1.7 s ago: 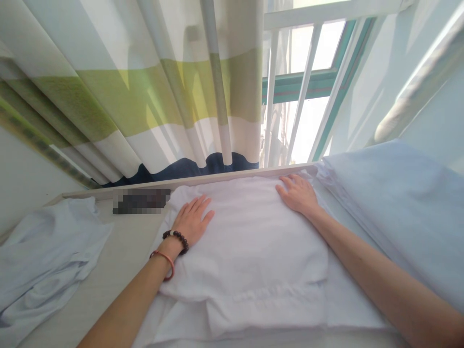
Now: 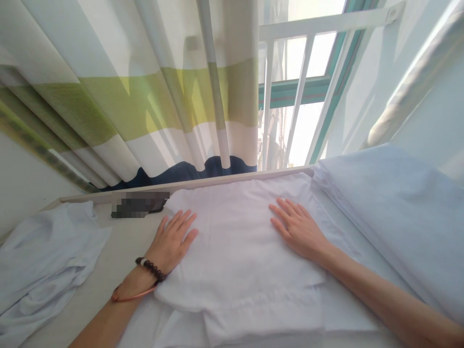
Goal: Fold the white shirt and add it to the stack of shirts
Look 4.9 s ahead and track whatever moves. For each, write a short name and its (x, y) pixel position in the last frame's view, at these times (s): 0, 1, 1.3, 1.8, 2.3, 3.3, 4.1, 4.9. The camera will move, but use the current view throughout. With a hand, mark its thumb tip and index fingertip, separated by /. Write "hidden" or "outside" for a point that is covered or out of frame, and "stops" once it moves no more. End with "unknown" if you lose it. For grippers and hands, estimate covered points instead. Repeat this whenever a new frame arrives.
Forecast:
white shirt: (239, 261) (238, 249) (240, 253) (242, 257) (247, 257) (243, 254) (252, 271) (258, 257)
left hand: (195, 231)/(197, 217) (216, 200)/(214, 191) (204, 203)/(196, 192) (202, 206)/(192, 195) (233, 212)/(231, 197) (270, 210)/(263, 194) (228, 206)/(229, 193) (203, 190)/(195, 189)
right hand: (272, 219)/(269, 206) (259, 188)/(259, 182) (281, 186)/(283, 179) (283, 196)/(288, 185) (284, 203)/(288, 192) (310, 234)/(320, 207) (280, 197)/(277, 197) (275, 185)/(284, 170)

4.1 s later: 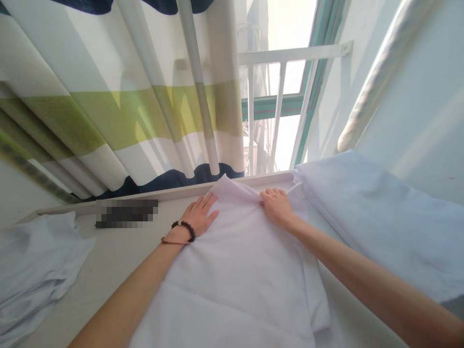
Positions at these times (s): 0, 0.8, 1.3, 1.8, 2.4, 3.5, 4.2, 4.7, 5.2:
white shirt: (239, 271) (245, 257) (241, 253) (240, 250) (240, 249) (243, 249) (239, 241) (232, 234) (239, 268)
left hand: (217, 210)/(218, 198) (193, 197)/(185, 196) (185, 193)/(181, 192) (179, 193)/(180, 193) (179, 187)/(176, 188) (178, 192)/(178, 195) (195, 190)/(189, 180) (182, 179)/(180, 175) (193, 239)/(201, 225)
right hand: (264, 199)/(262, 200) (259, 189)/(268, 175) (254, 186)/(255, 188) (252, 191)/(251, 187) (250, 191)/(251, 189) (254, 188)/(255, 187) (254, 181)/(255, 177) (261, 179)/(259, 173) (271, 229)/(258, 218)

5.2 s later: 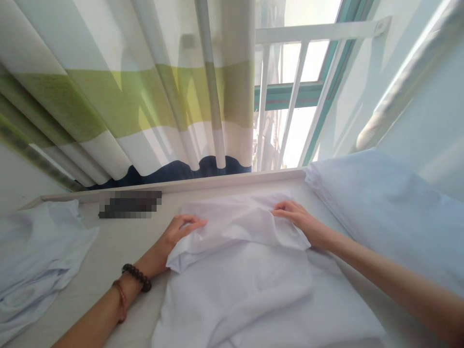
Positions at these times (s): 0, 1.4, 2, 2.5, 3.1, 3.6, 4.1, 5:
white shirt: (246, 271) (247, 237) (246, 238) (244, 238) (244, 240) (248, 245) (244, 243) (243, 231)
left hand: (197, 236)/(207, 221) (195, 235)/(212, 221) (198, 218)/(199, 213) (204, 224)/(219, 211) (189, 234)/(197, 233) (242, 261)/(228, 259) (226, 219)/(223, 203) (208, 202)/(209, 191)
right hand: (281, 230)/(268, 218) (292, 227)/(272, 210) (282, 197)/(281, 204) (259, 217)/(249, 211) (289, 209)/(292, 221) (270, 289)/(264, 249) (260, 206)/(264, 192) (260, 206)/(261, 192)

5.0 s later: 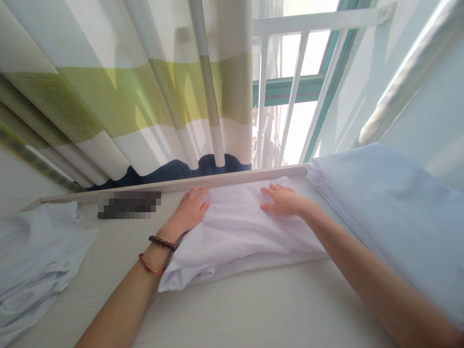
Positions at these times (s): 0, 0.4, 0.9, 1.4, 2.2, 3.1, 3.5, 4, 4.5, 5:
left hand: (207, 201)/(208, 190) (202, 200)/(196, 189) (202, 200)/(197, 191) (230, 273)/(228, 253) (227, 272)/(217, 263) (208, 246)/(199, 249) (200, 249)/(202, 249) (218, 275)/(222, 265) (231, 211)/(233, 208) (219, 227)/(214, 208)
right hand: (261, 205)/(262, 191) (262, 245)/(251, 216) (270, 258)/(248, 221) (276, 239)/(281, 230) (292, 243)/(292, 240) (286, 258)/(292, 246) (279, 240)/(278, 241) (269, 260)/(272, 249) (255, 214)/(254, 213) (268, 201)/(272, 188)

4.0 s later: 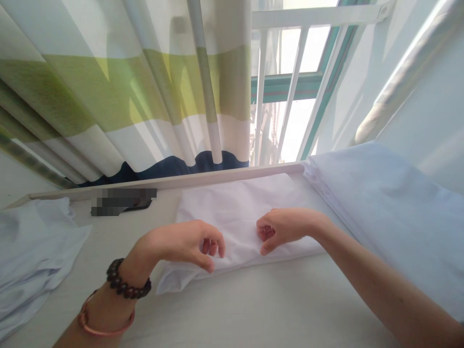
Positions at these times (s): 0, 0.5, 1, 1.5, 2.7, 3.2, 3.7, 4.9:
white shirt: (239, 224) (240, 228) (240, 227) (236, 227) (236, 231) (238, 229) (236, 235) (235, 208)
left hand: (213, 271)/(218, 261) (227, 207)/(229, 205) (215, 224)/(210, 205) (209, 243)/(212, 227) (207, 200)/(203, 190) (229, 218)/(228, 203) (232, 275)/(240, 236) (217, 246)/(225, 244)
right hand: (264, 256)/(268, 244) (251, 210)/(251, 210) (265, 198)/(268, 185) (259, 205)/(264, 189) (269, 183)/(273, 177) (242, 203)/(246, 189) (248, 220)/(251, 203) (259, 238)/(252, 241)

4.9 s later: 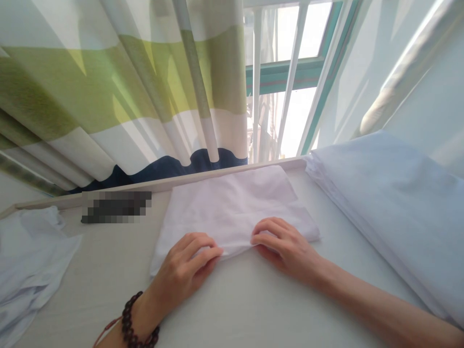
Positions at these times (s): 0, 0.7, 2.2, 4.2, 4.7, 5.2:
white shirt: (233, 213) (232, 216) (231, 216) (230, 217) (227, 222) (227, 224)
left hand: (214, 256)/(223, 254) (213, 258)/(216, 265) (214, 261)/(220, 258) (153, 269)/(175, 258) (151, 272)/(144, 283) (173, 273)/(169, 266)
right hand: (260, 245)/(253, 248) (260, 246)/(261, 252) (260, 250)/(261, 253) (278, 235)/(283, 242) (285, 236)/(294, 242) (293, 246)/(297, 257)

